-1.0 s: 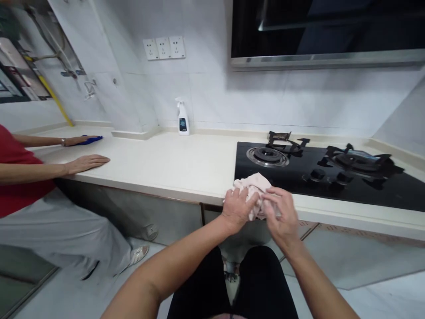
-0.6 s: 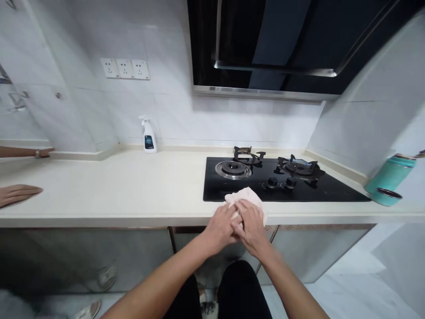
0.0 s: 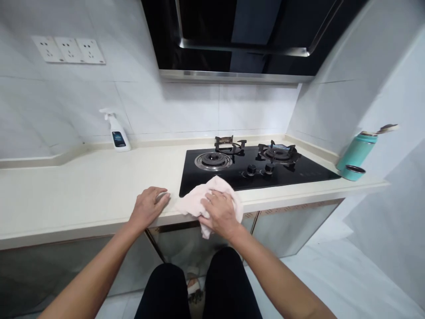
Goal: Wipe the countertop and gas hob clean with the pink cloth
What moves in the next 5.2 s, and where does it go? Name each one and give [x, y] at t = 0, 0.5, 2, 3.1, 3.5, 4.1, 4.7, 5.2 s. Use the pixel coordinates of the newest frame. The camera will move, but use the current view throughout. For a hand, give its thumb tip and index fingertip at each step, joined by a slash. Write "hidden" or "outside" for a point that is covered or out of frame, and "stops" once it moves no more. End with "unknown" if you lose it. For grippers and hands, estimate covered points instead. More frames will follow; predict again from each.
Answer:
pink cloth: [210, 203] [290, 192] [228, 192] [275, 167] [250, 162] [237, 166] [250, 164] [232, 164]
right hand: [199, 214]/[201, 202] [290, 190]/[289, 191] [216, 184]/[217, 180] [264, 161]/[267, 162] [237, 162]/[239, 159] [236, 166]/[242, 160] [241, 162]/[249, 159] [222, 173]/[229, 165]

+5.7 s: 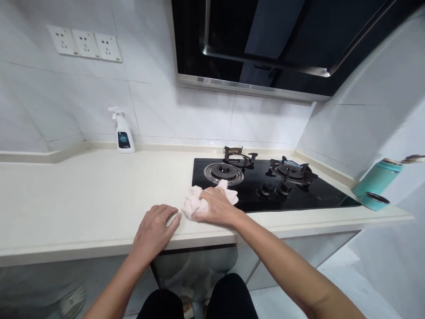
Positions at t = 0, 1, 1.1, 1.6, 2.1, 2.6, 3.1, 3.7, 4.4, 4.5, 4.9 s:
pink cloth: [206, 200] [285, 205] [260, 205] [220, 182] [195, 185] [200, 162] [190, 192] [271, 206] [193, 215] [176, 223] [154, 240]
left hand: [178, 214]/[177, 215] [179, 215]/[180, 215] [180, 215]/[180, 215] [178, 218]/[179, 216] [180, 220]/[182, 218] [179, 223]/[183, 218] [178, 220]/[180, 217] [177, 215]/[179, 215] [174, 206]/[178, 205] [167, 203]/[175, 203] [159, 207]/[159, 204]
right hand: [193, 214]/[199, 199] [275, 210]/[280, 205] [251, 212]/[256, 206] [220, 190]/[223, 184] [191, 188]/[194, 181] [196, 164]/[201, 161] [188, 199]/[190, 191] [272, 215]/[272, 204] [186, 227]/[195, 215] [161, 238]/[172, 222] [150, 264]/[147, 254]

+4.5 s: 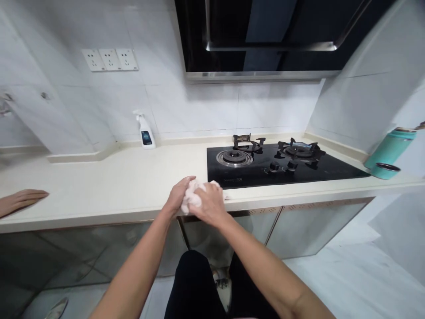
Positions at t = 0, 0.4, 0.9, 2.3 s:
pink cloth: [198, 195] [184, 208] [266, 199] [291, 183]
left hand: [190, 178]/[195, 181] [185, 182]/[184, 182] [184, 184]/[182, 186] [189, 186]/[188, 188]
right hand: [189, 205]/[195, 195] [183, 223]/[180, 216] [265, 211]/[266, 207] [279, 180]/[284, 178]

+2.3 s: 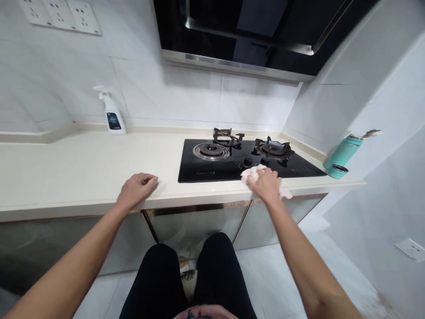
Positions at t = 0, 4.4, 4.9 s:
pink cloth: [260, 179] [207, 191] [208, 192]
left hand: [156, 180]/[156, 182] [211, 185]/[207, 180] [211, 184]/[205, 179]

